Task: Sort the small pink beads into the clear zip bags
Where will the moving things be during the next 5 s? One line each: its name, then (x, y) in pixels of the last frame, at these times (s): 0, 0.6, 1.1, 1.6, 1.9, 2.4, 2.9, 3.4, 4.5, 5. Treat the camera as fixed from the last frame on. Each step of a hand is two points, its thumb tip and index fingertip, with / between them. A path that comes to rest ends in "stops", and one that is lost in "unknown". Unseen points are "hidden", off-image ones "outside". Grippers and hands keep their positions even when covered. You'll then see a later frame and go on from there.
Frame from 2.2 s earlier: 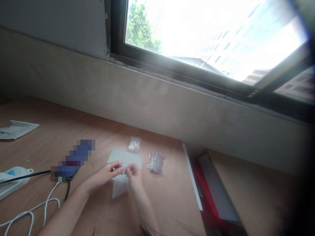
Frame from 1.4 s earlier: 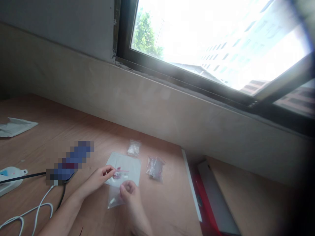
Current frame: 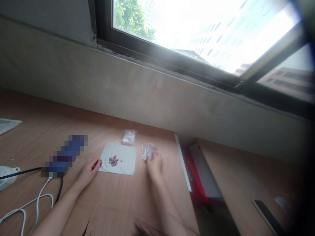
clear zip bag: (150, 154) (139, 153) (120, 159) (114, 165) (115, 165) (117, 162) (111, 166) (103, 161) stops
left hand: (101, 162)/(103, 164) (105, 156)/(107, 157) (112, 161)/(114, 161) (117, 163)/(113, 166) (118, 161)/(115, 166) (116, 154)/(113, 161) (103, 163)/(104, 168) (96, 160)/(96, 165) (97, 162)/(96, 171) (100, 166)/(100, 167)
right hand: (150, 156)/(151, 154) (145, 152)/(143, 153) (127, 155)/(127, 155) (114, 158)/(118, 164) (117, 159)/(118, 164) (118, 159)/(117, 158) (117, 167)/(114, 163) (112, 165)/(113, 166) stops

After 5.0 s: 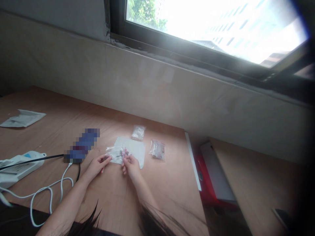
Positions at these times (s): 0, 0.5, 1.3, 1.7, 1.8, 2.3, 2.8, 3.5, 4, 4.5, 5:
clear zip bag: (115, 155) (116, 154) (115, 155) (115, 156) (114, 155) (115, 156) (121, 158) (130, 167) (130, 168) (132, 175) (132, 171)
left hand: (112, 158)/(112, 159) (113, 159)/(113, 157) (118, 158)/(118, 161) (118, 160)/(118, 161) (117, 160)/(117, 160) (117, 163)/(119, 160) (118, 165)/(119, 161) (129, 151)/(127, 157) (132, 154)/(130, 160) (131, 159)/(129, 165) (128, 155)/(126, 161)
right hand: (124, 158)/(125, 159) (124, 158)/(124, 160) (124, 158)/(125, 159) (123, 160)/(125, 159) (123, 160)/(124, 158) (125, 158)/(126, 152) (132, 154)/(132, 153) (138, 154)/(138, 149) (135, 153)/(136, 157) (135, 159)/(137, 162) (136, 153)/(136, 160)

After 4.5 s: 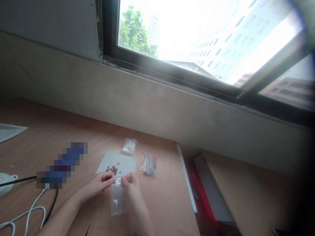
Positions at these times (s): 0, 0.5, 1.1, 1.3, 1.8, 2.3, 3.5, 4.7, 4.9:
clear zip bag: (118, 197) (117, 192) (114, 180) (126, 158) (146, 157) hidden hidden hidden hidden
clear zip bag: hidden hidden hidden hidden hidden (150, 167) (120, 175) (114, 174) (114, 176)
left hand: (117, 178)/(116, 185) (114, 173)/(112, 180) (111, 165)/(112, 171) (103, 164)/(105, 168) (102, 167)/(102, 173) (101, 169)/(102, 174) (113, 177)/(111, 181) (110, 169)/(107, 175) (113, 174)/(109, 180)
right hand: (121, 177)/(124, 181) (123, 170)/(123, 179) (119, 176)/(121, 177) (130, 157)/(130, 159) (142, 149)/(144, 147) (158, 168)/(156, 166) (120, 175)/(125, 173) (121, 176)/(121, 181) (116, 174)/(114, 175)

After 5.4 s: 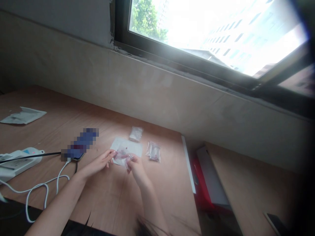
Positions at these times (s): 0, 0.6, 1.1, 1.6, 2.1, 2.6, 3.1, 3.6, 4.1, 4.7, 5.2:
clear zip bag: (122, 156) (115, 154) (115, 155) (118, 154) (120, 153) (119, 151) (123, 150) (121, 164) (124, 160) (121, 162) (123, 166)
left hand: (116, 154)/(117, 157) (110, 152)/(107, 156) (111, 150)/(109, 156) (113, 150)/(111, 156) (117, 152)/(114, 156) (114, 151)/(113, 154) (117, 156)/(117, 154) (118, 153)/(120, 153) (122, 151)/(122, 154) (125, 150)/(124, 158) (128, 155)/(126, 163)
right hand: (128, 161)/(124, 158) (122, 158)/(123, 160) (123, 158)/(124, 159) (130, 157)/(131, 159) (149, 160)/(150, 160) (148, 158)/(147, 159) (134, 153)/(133, 156) (131, 157)/(130, 160) (133, 154)/(134, 156) (130, 152)/(130, 155) (128, 157)/(131, 159)

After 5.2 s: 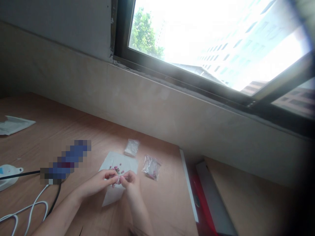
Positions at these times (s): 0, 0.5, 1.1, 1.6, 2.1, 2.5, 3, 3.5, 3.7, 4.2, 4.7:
clear zip bag: (113, 191) (114, 184) (150, 162) hidden hidden hidden hidden hidden hidden hidden hidden
clear zip bag: hidden hidden hidden (153, 169) (152, 172) (133, 180) (120, 179) (117, 189) (117, 186) (115, 179) (114, 177)
left hand: (120, 177)/(117, 186) (112, 166)/(113, 174) (102, 178)/(103, 181) (101, 179)/(102, 179) (101, 178)/(101, 181) (103, 173)/(104, 178) (112, 178)/(112, 181) (113, 188)/(108, 195) (113, 190)/(111, 195) (115, 177)/(111, 186) (109, 176)/(105, 181)
right hand: (120, 178)/(123, 181) (120, 181)/(123, 185) (144, 152)/(145, 151) (154, 173)/(153, 172) (159, 175)/(157, 174) (138, 178)/(139, 182) (128, 175)/(128, 180) (118, 185)/(117, 194) (113, 185)/(113, 193) (113, 176)/(114, 183) (115, 179)/(115, 183)

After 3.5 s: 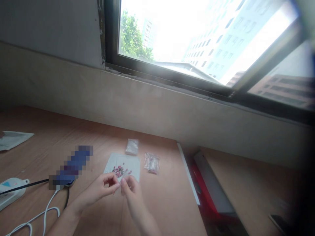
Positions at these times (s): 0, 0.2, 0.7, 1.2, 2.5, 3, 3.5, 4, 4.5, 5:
clear zip bag: (125, 184) (124, 181) (121, 176) (120, 175) (109, 173) (110, 174) (110, 173) (114, 170) (115, 172) (115, 178)
left hand: (120, 183)/(117, 189) (121, 185)/(119, 190) (121, 173)/(118, 182) (115, 174)/(112, 179) (103, 170)/(101, 177) (104, 171)/(103, 178) (109, 171)/(107, 176) (114, 170)/(113, 173) (114, 170)/(112, 172) (108, 164)/(110, 166)
right hand: (124, 179)/(124, 188) (120, 180)/(121, 188) (119, 174)/(120, 179) (121, 177)/(121, 180) (118, 174)/(120, 176) (118, 175)/(120, 177) (119, 175)/(121, 176) (121, 175)/(121, 173) (123, 174)/(123, 174) (129, 170)/(128, 169)

